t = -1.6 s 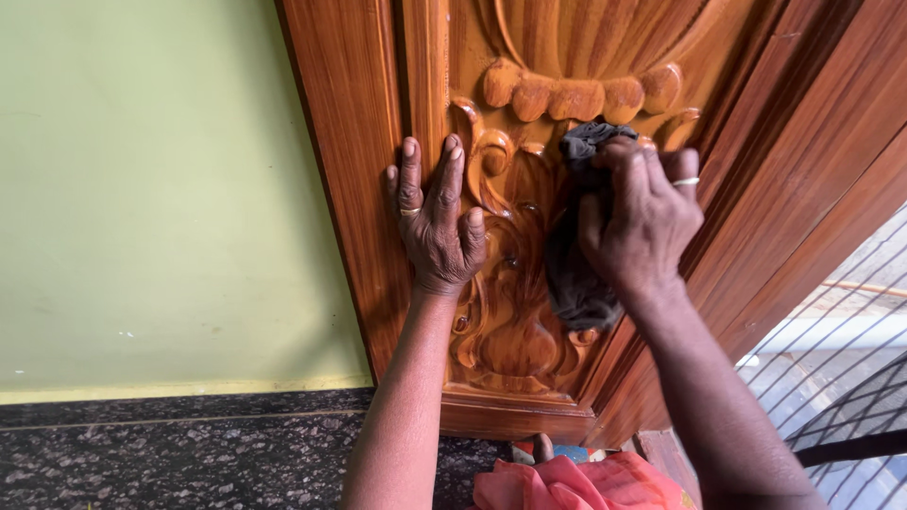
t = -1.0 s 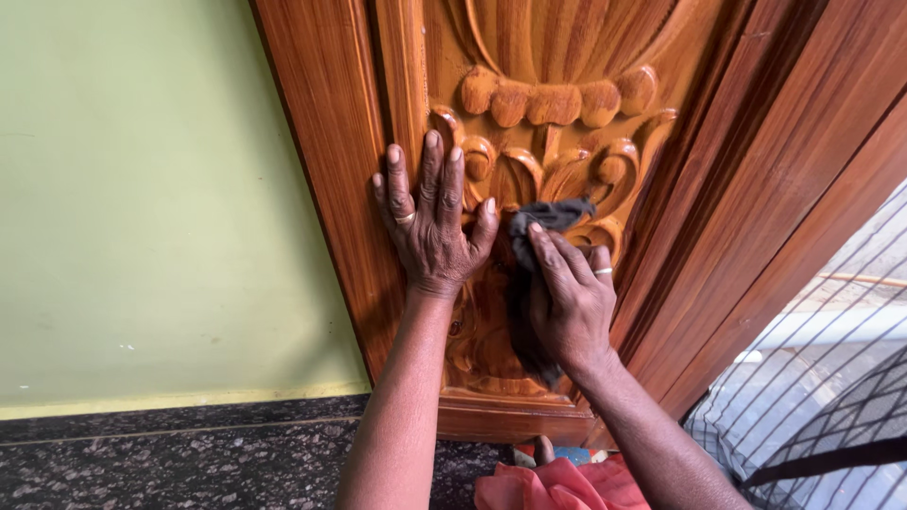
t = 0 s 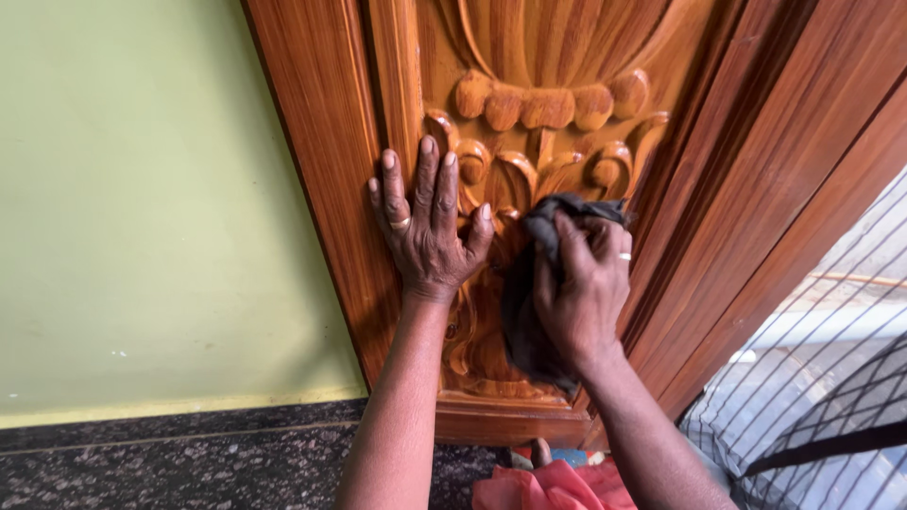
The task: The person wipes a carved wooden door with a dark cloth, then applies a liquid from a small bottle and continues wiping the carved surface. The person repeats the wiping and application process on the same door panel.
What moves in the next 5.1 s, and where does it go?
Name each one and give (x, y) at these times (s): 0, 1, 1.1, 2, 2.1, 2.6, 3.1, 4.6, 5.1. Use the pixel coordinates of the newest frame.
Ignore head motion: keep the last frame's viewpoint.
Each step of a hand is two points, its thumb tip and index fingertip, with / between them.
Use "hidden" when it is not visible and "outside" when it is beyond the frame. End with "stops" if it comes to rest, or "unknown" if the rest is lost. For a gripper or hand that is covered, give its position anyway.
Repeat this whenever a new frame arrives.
dark cloth: (533, 283) (560, 301) (572, 300) (571, 246) (575, 257) (603, 238) (600, 247) (534, 281) (526, 246)
left hand: (484, 202)/(450, 151) (485, 203)/(451, 152) (485, 203)/(450, 152) (482, 203)/(448, 152) (482, 204)/(448, 154) (483, 215)/(450, 165) (483, 219)/(452, 169) (483, 221)/(451, 170) (467, 227)/(449, 179)
right hand: (555, 244)/(565, 207) (581, 257)/(586, 223) (591, 249)/(602, 217) (601, 190)/(612, 164) (599, 205)/(612, 180) (656, 177)/(670, 167) (649, 164)/(661, 151) (566, 213)/(560, 189) (499, 259)/(500, 225)

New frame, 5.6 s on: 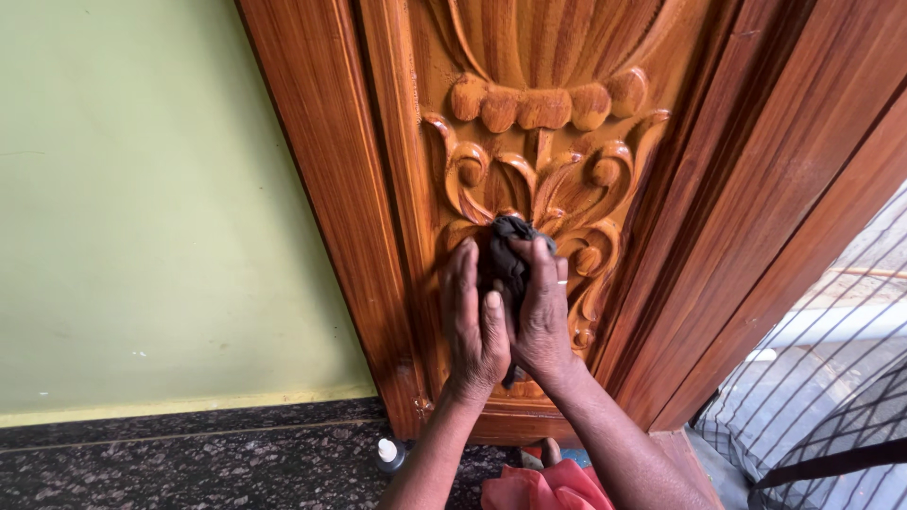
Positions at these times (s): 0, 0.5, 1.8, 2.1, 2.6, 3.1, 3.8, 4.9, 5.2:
dark cloth: (510, 262) (479, 264) (473, 280) (466, 277) (465, 286) (465, 266) (458, 265) (462, 284) (454, 296)
left hand: (494, 294)/(472, 249) (482, 280)/(457, 245) (488, 284)/(487, 260) (486, 278)/(480, 250) (481, 294)/(472, 269) (481, 273)/(478, 250) (460, 259)/(460, 241) (474, 285)/(474, 262) (472, 300)/(469, 273)
right hand: (499, 287)/(535, 244) (497, 302)/(524, 243) (505, 342)/(518, 280) (501, 353)/(512, 286) (484, 367)/(489, 298) (489, 366)/(500, 299) (496, 359)/(504, 290) (500, 356)/(520, 291) (497, 355)/(517, 289)

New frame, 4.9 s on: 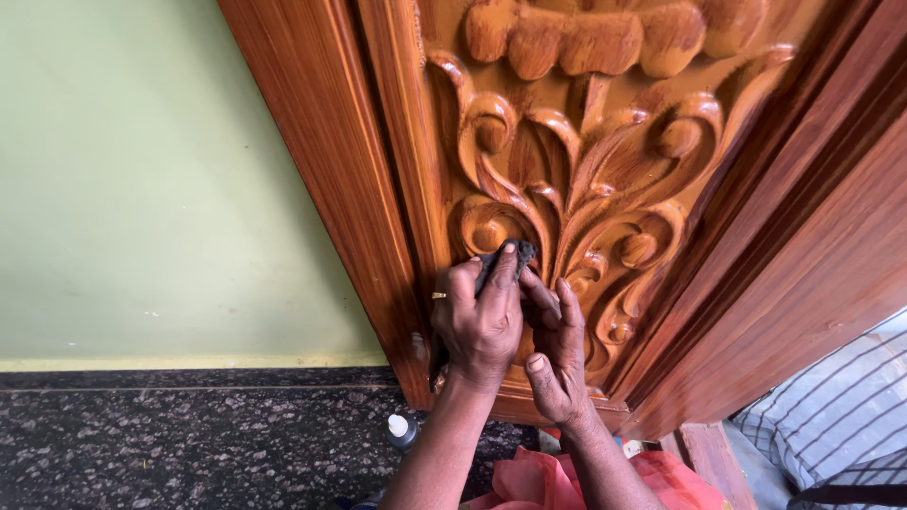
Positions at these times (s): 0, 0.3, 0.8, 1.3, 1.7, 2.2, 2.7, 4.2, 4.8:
dark cloth: (493, 269) (483, 282) (443, 261) (484, 292) (534, 264) (549, 241) (562, 285) (538, 282) (523, 293)
left hand: (507, 271)/(509, 245) (504, 287)/(502, 256) (439, 252)/(432, 244) (482, 287)/(470, 269) (534, 263)/(521, 232) (547, 249)/(538, 220) (558, 278)/(556, 255) (550, 289)/(555, 264) (527, 298)/(530, 275)
right hand: (533, 360)/(564, 281) (530, 358)/(560, 279) (521, 361)/(558, 281) (533, 349)/(578, 278) (577, 333)/(622, 283) (568, 339)/(616, 284) (573, 330)/(624, 286) (558, 324)/(566, 288) (527, 332)/(538, 287)

